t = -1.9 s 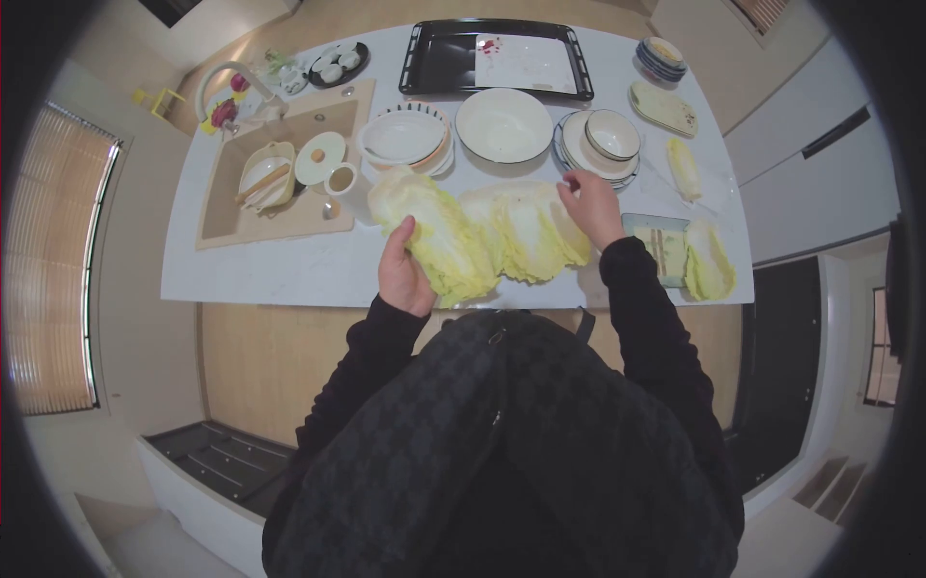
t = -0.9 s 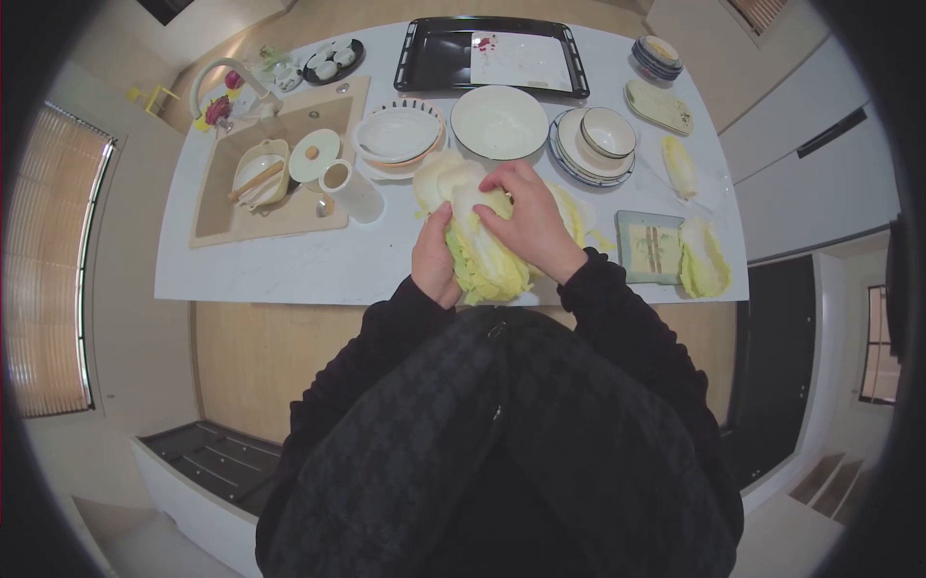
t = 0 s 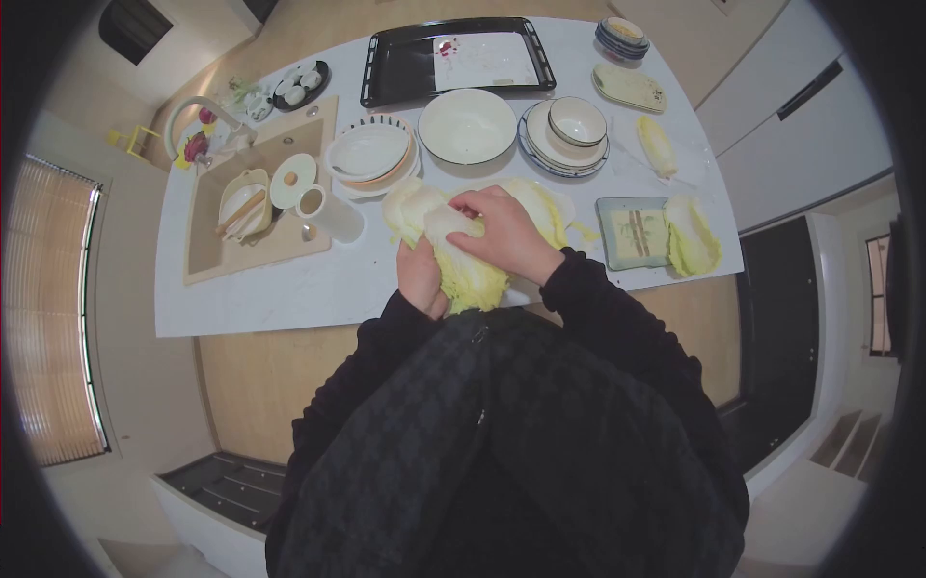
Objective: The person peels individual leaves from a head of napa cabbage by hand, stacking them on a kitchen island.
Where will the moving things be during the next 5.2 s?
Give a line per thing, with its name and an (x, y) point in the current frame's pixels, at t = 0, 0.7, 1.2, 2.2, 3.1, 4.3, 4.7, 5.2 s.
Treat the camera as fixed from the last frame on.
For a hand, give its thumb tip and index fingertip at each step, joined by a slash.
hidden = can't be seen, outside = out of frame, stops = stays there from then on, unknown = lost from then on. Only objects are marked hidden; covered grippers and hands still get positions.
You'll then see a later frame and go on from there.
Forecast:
bunch of napa cabbage leaves: (441, 243) (408, 245) (398, 246) (402, 255) (407, 254) (449, 228) (449, 230) (398, 242)
small napa cabbage leaf: (460, 253) (541, 208) (546, 218) (511, 230) (533, 220) (541, 210) stops
long napa cabbage leaf: hidden hidden hidden hidden hidden hidden (466, 229) (560, 177)
left hand: (444, 217)/(447, 209) (396, 231)/(400, 220) (388, 230)/(390, 220) (391, 239)/(395, 228) (395, 235)/(399, 227) (416, 202)/(437, 192) (425, 205)/(449, 195) (389, 229)/(394, 215)
right hand: (451, 235)/(451, 211) (536, 179)/(544, 171) (532, 183)/(539, 179) (504, 185)/(509, 193) (516, 176)/(524, 184) (566, 214)/(565, 221) (476, 211)/(482, 211) (573, 155)/(575, 158)

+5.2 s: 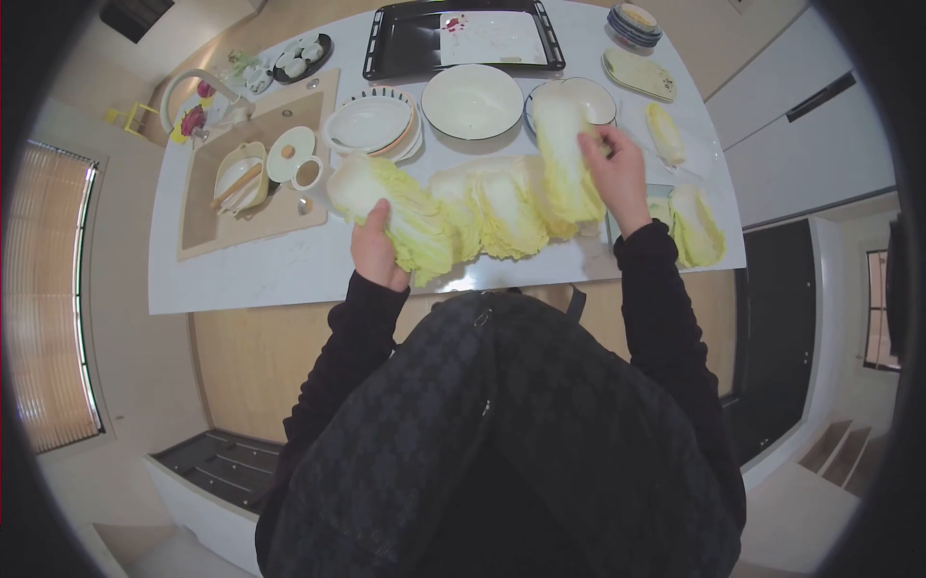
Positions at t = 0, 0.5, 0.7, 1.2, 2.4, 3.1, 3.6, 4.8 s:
bunch of napa cabbage leaves: (395, 215) (387, 225) (380, 226) (381, 228) (387, 228) (403, 232) (433, 232) (474, 203)
long napa cabbage leaf: (567, 156) (510, 206) (505, 205) (500, 206) (497, 203) (509, 174) (503, 165) (511, 183)
left hand: (387, 202)/(392, 188) (378, 211)/(384, 198) (371, 214)/(375, 201) (373, 214)/(374, 201) (377, 214)/(381, 206) (393, 216)/(398, 207) (430, 217)/(439, 209) (473, 192)/(486, 185)
right hand: (582, 134)/(583, 137) (516, 204)/(529, 210) (514, 230)/(524, 198) (523, 243)/(505, 229) (513, 245)/(498, 215) (529, 192)/(525, 184) (534, 198)/(516, 167) (510, 234)/(501, 208)

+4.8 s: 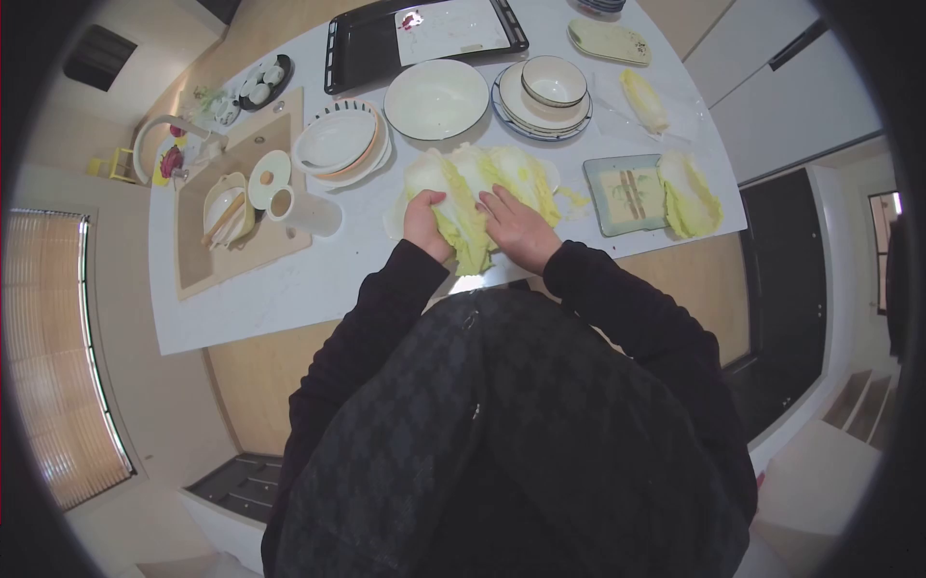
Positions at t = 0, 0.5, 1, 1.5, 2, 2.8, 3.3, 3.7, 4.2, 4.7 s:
bunch of napa cabbage leaves: (449, 207) (362, 230) (396, 234) (393, 243) (395, 251) (375, 239) (401, 236) (399, 236) (385, 230) (366, 249)
broad napa cabbage leaf: hidden hidden hidden hidden hidden hidden (400, 226) (401, 229) (432, 178) (431, 218)
left hand: (446, 196)/(459, 185) (358, 213)/(367, 204) (386, 221)/(399, 216) (382, 233)/(391, 226) (387, 237)/(401, 223) (362, 228)/(366, 212) (349, 215)/(383, 187) (360, 209)/(396, 187) (364, 221)/(373, 216) (356, 247)/(360, 230)
right hand: (492, 231)/(478, 207) (502, 239)/(483, 219) (444, 248)/(442, 245) (427, 253)/(416, 235) (424, 246)/(436, 252) (432, 246)/(426, 234) (405, 212)/(411, 194) (405, 202)/(407, 202) (437, 134)/(452, 131) (435, 190)/(440, 189)

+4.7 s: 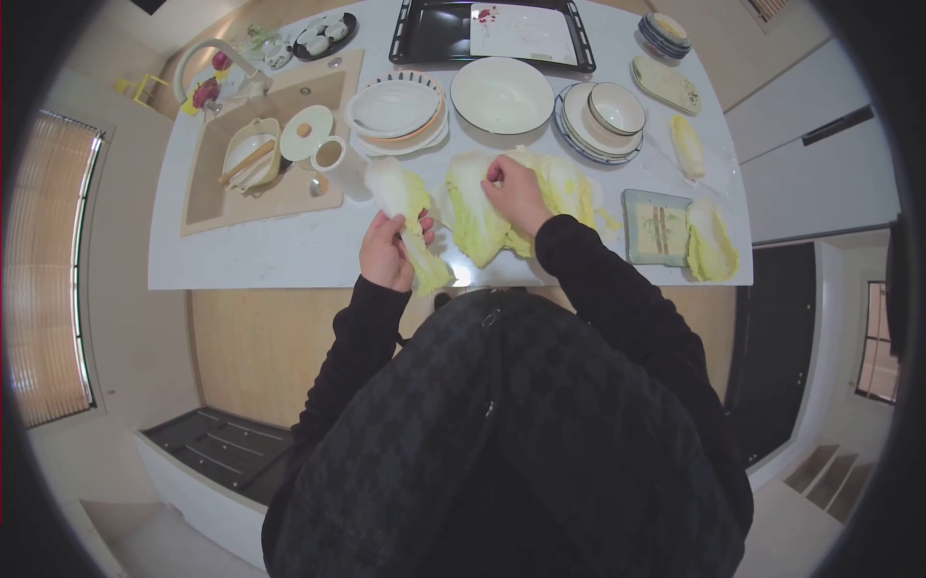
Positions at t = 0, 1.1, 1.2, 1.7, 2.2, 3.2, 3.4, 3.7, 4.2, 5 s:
bunch of napa cabbage leaves: (408, 221) (559, 211) (573, 210) (575, 202) stops
broad napa cabbage leaf: (477, 207) (512, 208) (512, 208) hidden hidden hidden hidden hidden hidden hidden
small stack of napa cabbage leaves: (710, 241) (710, 241) (710, 241) (710, 241) (700, 238) (706, 243) (705, 242) (706, 242) (712, 233) (714, 188)
left hand: (400, 216)/(406, 201) (483, 199)/(489, 191) (478, 196)/(472, 197) (434, 191)/(428, 181) (430, 191)/(434, 184) (431, 198)/(436, 194) (430, 200)/(436, 195) (432, 202)/(437, 197) (440, 199)/(447, 196) (520, 201)/(528, 199)
right hand: (487, 181)/(493, 181) (686, 239)/(679, 235) (686, 241)/(682, 237) (687, 228)/(692, 219) (718, 248)/(719, 247) (706, 253)/(712, 267) (699, 257)/(709, 267) (702, 262)/(703, 268) (721, 251)/(722, 245) (723, 215)/(722, 206)

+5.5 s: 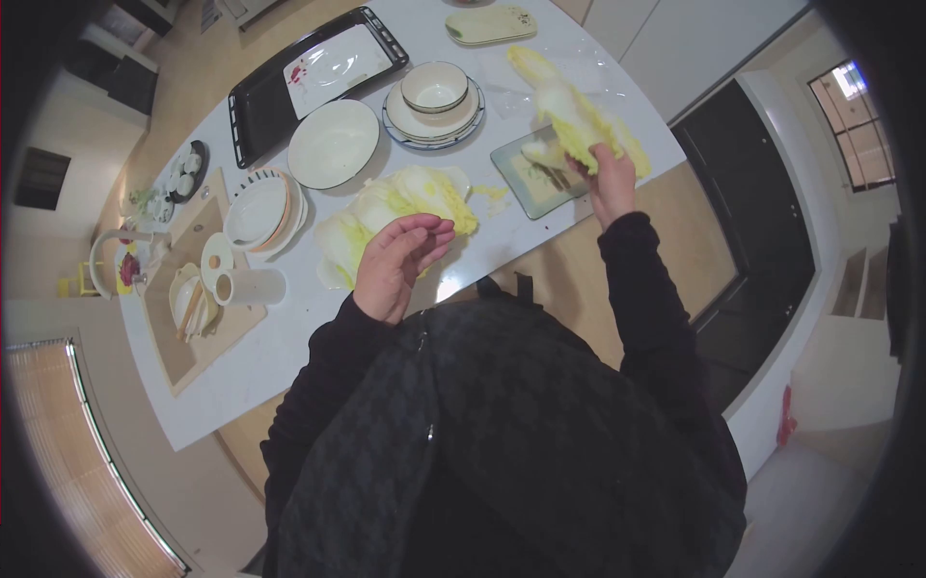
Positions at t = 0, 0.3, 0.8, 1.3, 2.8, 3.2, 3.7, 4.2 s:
small stack of napa cabbage leaves: (577, 123) (569, 168) (419, 196) (351, 277) (315, 285) (314, 283) (305, 282) (286, 305)
pale napa cabbage leaf: hidden hidden hidden (369, 284) (368, 246) (406, 209) (406, 209) hidden
large napa cabbage leaf: hidden hidden hidden hidden hidden (320, 274) (319, 251) (387, 227)
left hand: (427, 223)/(440, 217) (443, 217)/(456, 216) (409, 184)/(434, 183) (327, 247)/(347, 222) (265, 277)/(320, 247) (257, 282)/(291, 236) (283, 271)/(304, 243) (282, 293)/(286, 285)
right hand: (593, 146)/(590, 131) (588, 186)/(588, 177) (459, 216)/(447, 206) (365, 258)/(371, 252) (346, 227)/(353, 216) (318, 263)/(324, 243) (323, 206)/(325, 203) (395, 189)/(395, 193)

